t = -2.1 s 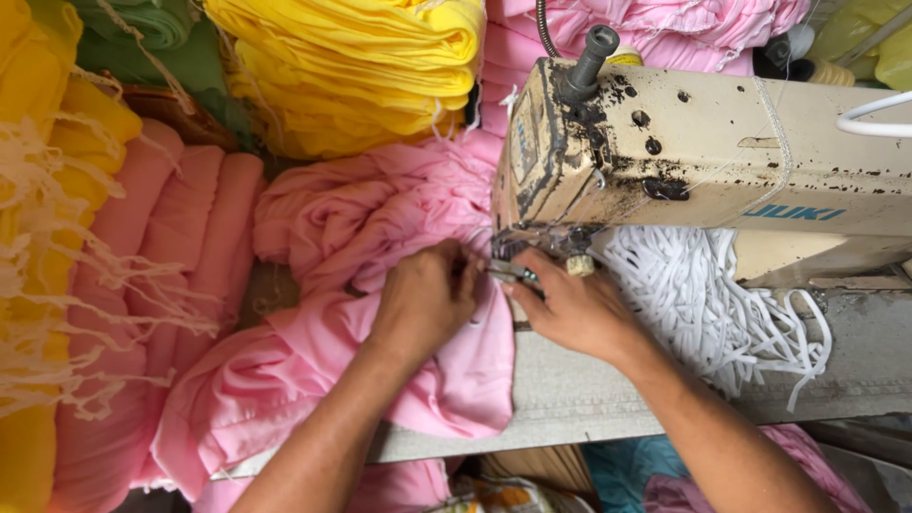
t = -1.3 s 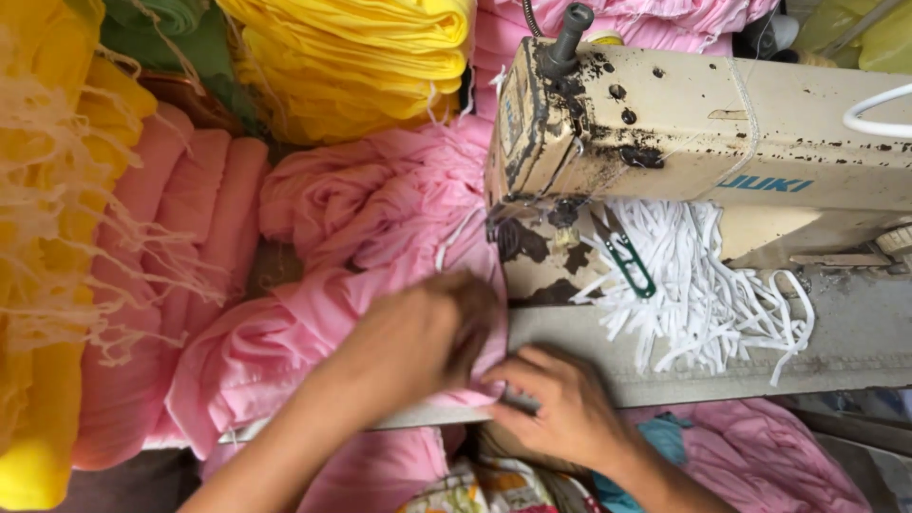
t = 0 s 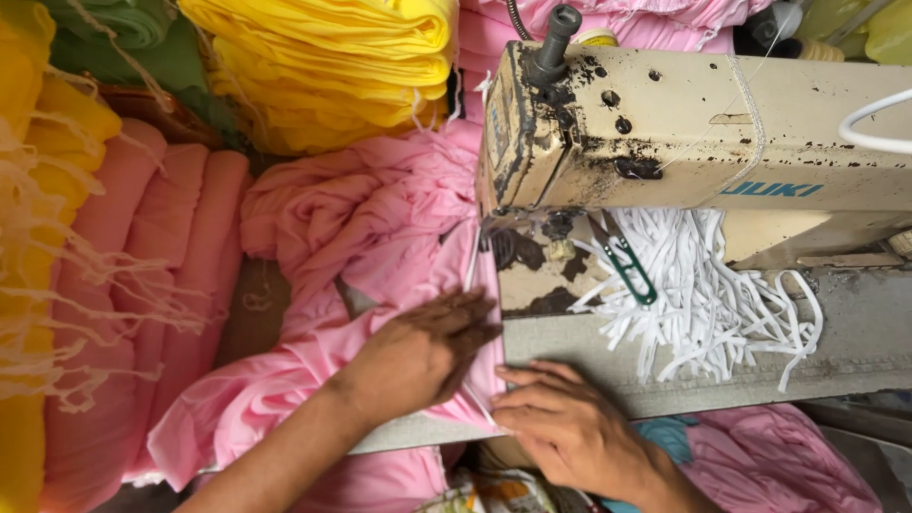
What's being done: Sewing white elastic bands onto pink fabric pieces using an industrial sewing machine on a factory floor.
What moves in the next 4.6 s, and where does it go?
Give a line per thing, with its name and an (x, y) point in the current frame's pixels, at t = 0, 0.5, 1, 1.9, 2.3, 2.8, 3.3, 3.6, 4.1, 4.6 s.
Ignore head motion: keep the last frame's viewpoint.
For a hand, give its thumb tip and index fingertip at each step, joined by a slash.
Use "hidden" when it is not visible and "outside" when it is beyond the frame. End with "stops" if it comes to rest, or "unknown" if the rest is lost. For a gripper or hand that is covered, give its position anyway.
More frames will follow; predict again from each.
pink fabric piece: (349, 349) (334, 328) (349, 306) (395, 369) (362, 346) (357, 313) (393, 297) (357, 318) (404, 346) (377, 323)
white elastic band: (472, 264) (470, 294) (470, 263) (499, 343) (477, 422) (473, 336) (460, 287) (477, 308) (502, 338) (472, 412)
left hand: (476, 353)/(505, 327) (448, 270)/(471, 252) (473, 394)/(461, 388) (485, 479)/(524, 440) (488, 359)/(466, 356) (460, 312)/(480, 287) (431, 339)/(437, 307) (502, 312)/(485, 299) (498, 470)/(524, 432) (482, 369)/(511, 345)
right hand: (511, 423)/(494, 424) (493, 311)/(481, 312) (493, 359)/(479, 325) (516, 430)/(508, 368) (503, 435)/(487, 431) (503, 343)/(490, 346) (483, 336)/(473, 302) (465, 444)/(471, 428) (522, 414)/(511, 356) (503, 441)/(487, 438)

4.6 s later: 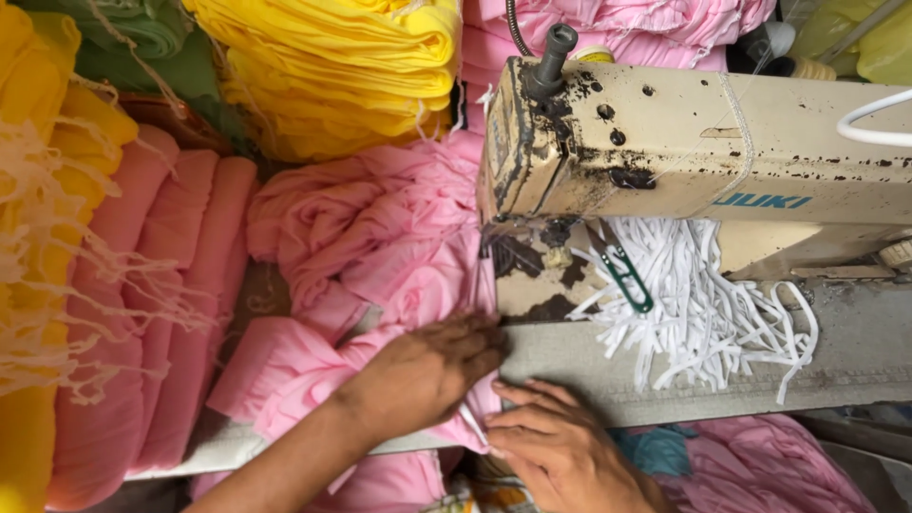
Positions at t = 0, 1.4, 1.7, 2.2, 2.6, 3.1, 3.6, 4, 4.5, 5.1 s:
pink fabric piece: (378, 328) (390, 359) (389, 347) (370, 301) (387, 275) (377, 333) (389, 310) (375, 284) (380, 260) (351, 286)
white elastic band: (470, 418) (495, 355) hidden hidden hidden hidden hidden hidden hidden hidden
left hand: (481, 374)/(510, 351) (489, 475)/(512, 452) (508, 455)/(467, 457) (475, 337)/(495, 310) (438, 301)/(457, 285) (496, 384)/(452, 409) (458, 357)/(496, 317) (472, 307)/(493, 302) (454, 282)/(471, 271) outside/(412, 508)
right hand: (501, 447)/(485, 443) (514, 426)/(522, 350) (506, 454)/(500, 438) (502, 397)/(488, 389) (489, 307)/(475, 301) (488, 495)/(480, 487) (502, 469)/(492, 469) (488, 390)/(477, 386) (480, 334)/(460, 326) outside/(449, 479)

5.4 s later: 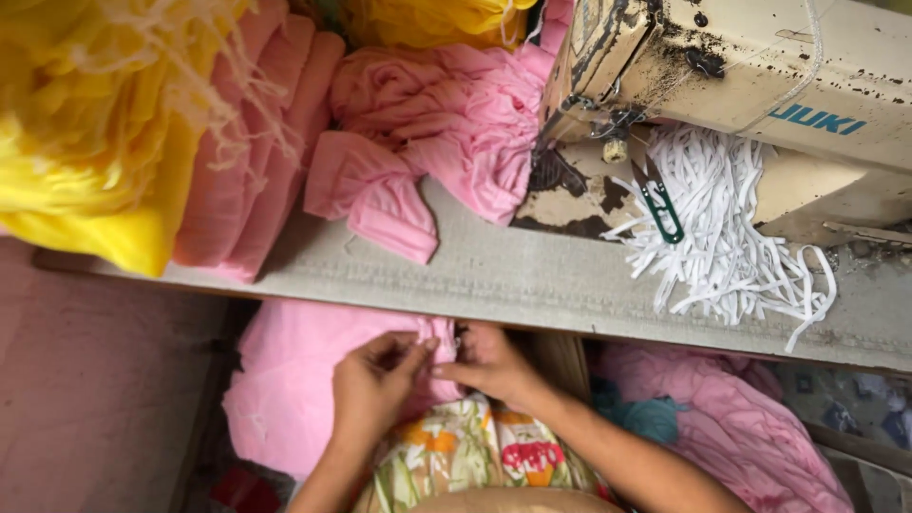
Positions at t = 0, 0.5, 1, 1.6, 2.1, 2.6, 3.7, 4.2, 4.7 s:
pink fabric piece: (328, 370) (330, 384) (508, 314) (524, 262) (523, 269) (528, 255) stops
white elastic band: hidden hidden hidden hidden hidden (600, 244) (550, 287) (522, 261) (535, 228)
left hand: (431, 343)/(423, 342) (376, 415)/(388, 385) (519, 235)/(533, 223) (517, 132)/(522, 126) (503, 174)/(511, 150) (604, 255)/(617, 181) (437, 245)/(450, 248) (521, 269)/(536, 248) (531, 168)/(532, 168)
right hand: (434, 371)/(435, 329) (442, 444)/(435, 397) (579, 222)/(584, 221) (601, 163)/(612, 166) (691, 161)/(700, 168) (578, 266)/(578, 272) (646, 260)/(654, 252) (511, 270)/(524, 264) (541, 185)/(537, 175)

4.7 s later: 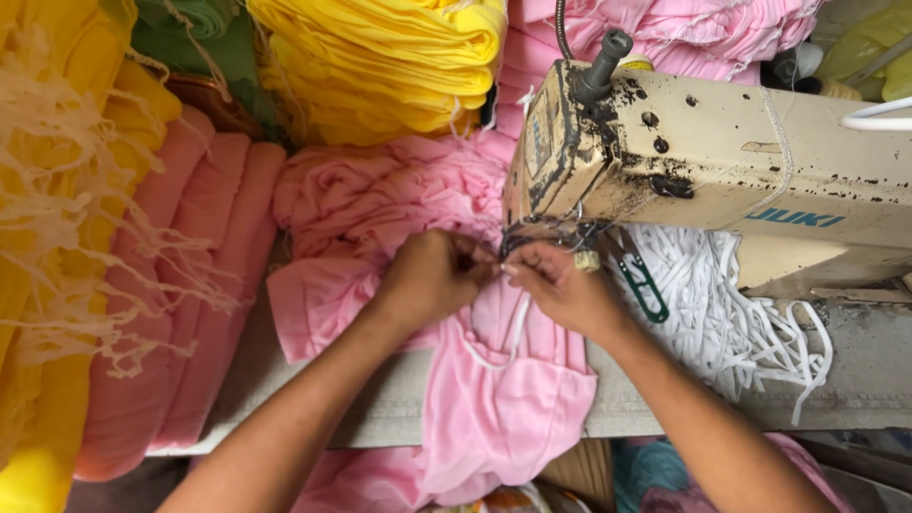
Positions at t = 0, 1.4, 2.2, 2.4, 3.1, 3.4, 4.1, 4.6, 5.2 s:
green thread snips: (638, 281) (638, 281) (638, 281) (638, 281) (572, 269) (546, 264) (545, 260) (633, 281) (641, 285)
pink fabric piece: (356, 278) (356, 278) (356, 278) (356, 278) (356, 278) (356, 278) (356, 278) (390, 277) hidden
bunch of crumpled pink fabric: (388, 200) (388, 200) (388, 200) (388, 200) (388, 200) (388, 200) (388, 200) (414, 206) (555, 437)
pink fabric piece: (506, 378) (508, 358) (529, 368) (531, 367) (479, 354) (479, 350) (487, 353) (519, 378) (519, 378)
white elastic band: (510, 328) (507, 319) (540, 288) (542, 284) (503, 294) stops
left hand: (498, 270)/(499, 265) (482, 279)/(496, 265) (553, 306)/(526, 246) (548, 303)/(524, 247) (500, 283)/(517, 277) (497, 285)/(518, 279) (500, 291)/(522, 284) (432, 228)/(409, 155) outside
right hand: (512, 277)/(506, 265) (540, 275)/(521, 261) (823, 311)/(814, 298) (841, 280)/(823, 289) (642, 263)/(644, 244) (550, 275)/(566, 271) (548, 265)/(554, 263) (609, 310)/(630, 261) outside/(544, 456)

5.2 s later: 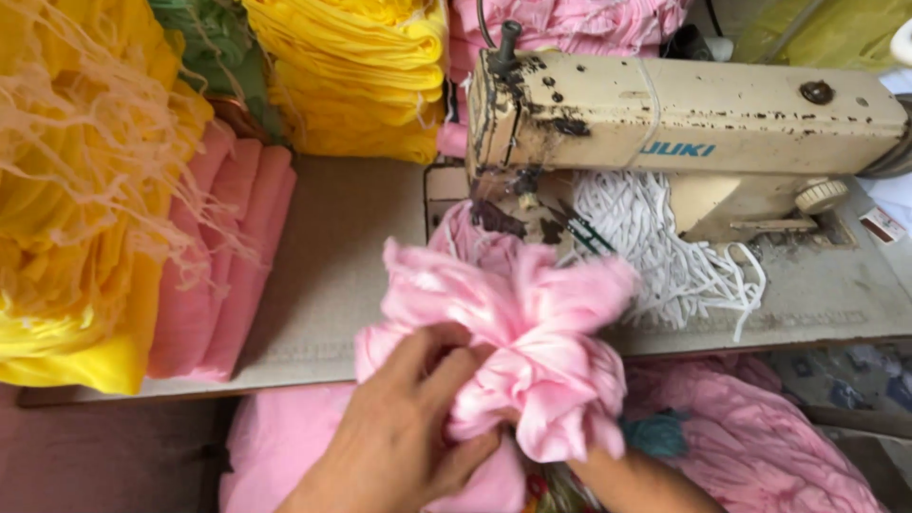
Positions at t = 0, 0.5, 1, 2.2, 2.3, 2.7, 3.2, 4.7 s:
bunch of crumpled pink fabric: (513, 342) (649, 387) (735, 415) stops
pink fabric piece: (470, 249) (470, 249) (461, 278) (406, 300) (403, 303) (376, 283) (373, 275) (382, 266)
white elastic band: (459, 235) (459, 235) (459, 235) (484, 297) (481, 299) (468, 286) (463, 276) (472, 282)
left hand: (505, 439)/(495, 356) (450, 346)/(446, 329) (525, 368)/(498, 342) (485, 409)/(509, 366) (481, 399)/(507, 373) (459, 295)/(471, 280) (457, 262)/(477, 247) (471, 345)/(458, 353)

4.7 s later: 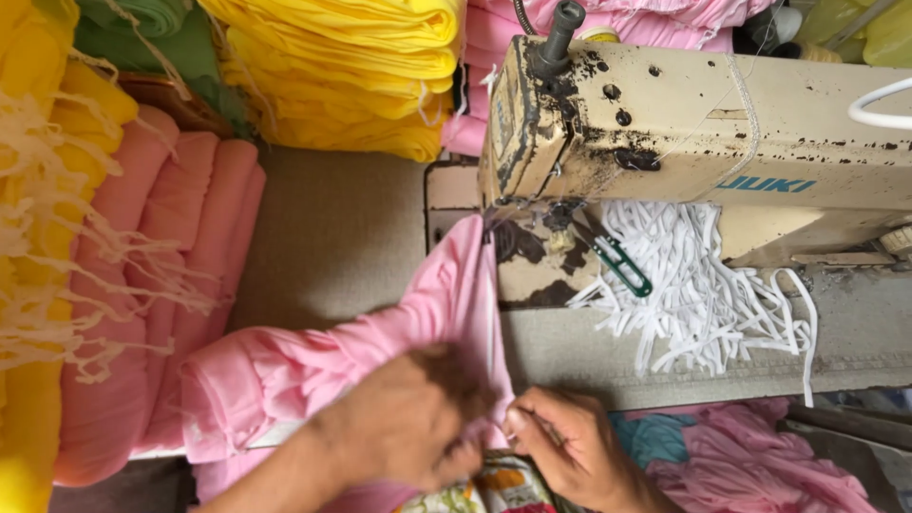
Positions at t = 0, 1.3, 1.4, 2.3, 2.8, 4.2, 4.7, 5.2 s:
pink fabric piece: (378, 342) (374, 314) (373, 309) (399, 323) (408, 344) (393, 274) (405, 315) (410, 326)
left hand: (489, 430)/(469, 425) (475, 320)/(498, 300) (468, 305)/(488, 283) (481, 295)/(473, 282) (495, 484)/(521, 433) (434, 287)/(429, 290) (511, 451)/(493, 429) (512, 462)/(496, 440)
right hand: (507, 417)/(508, 430) (510, 375)/(495, 374) (507, 350)/(494, 352) (488, 431)/(496, 422) (522, 408)/(520, 350) (482, 317)/(467, 298) (529, 409)/(518, 417) (515, 435)/(508, 433)

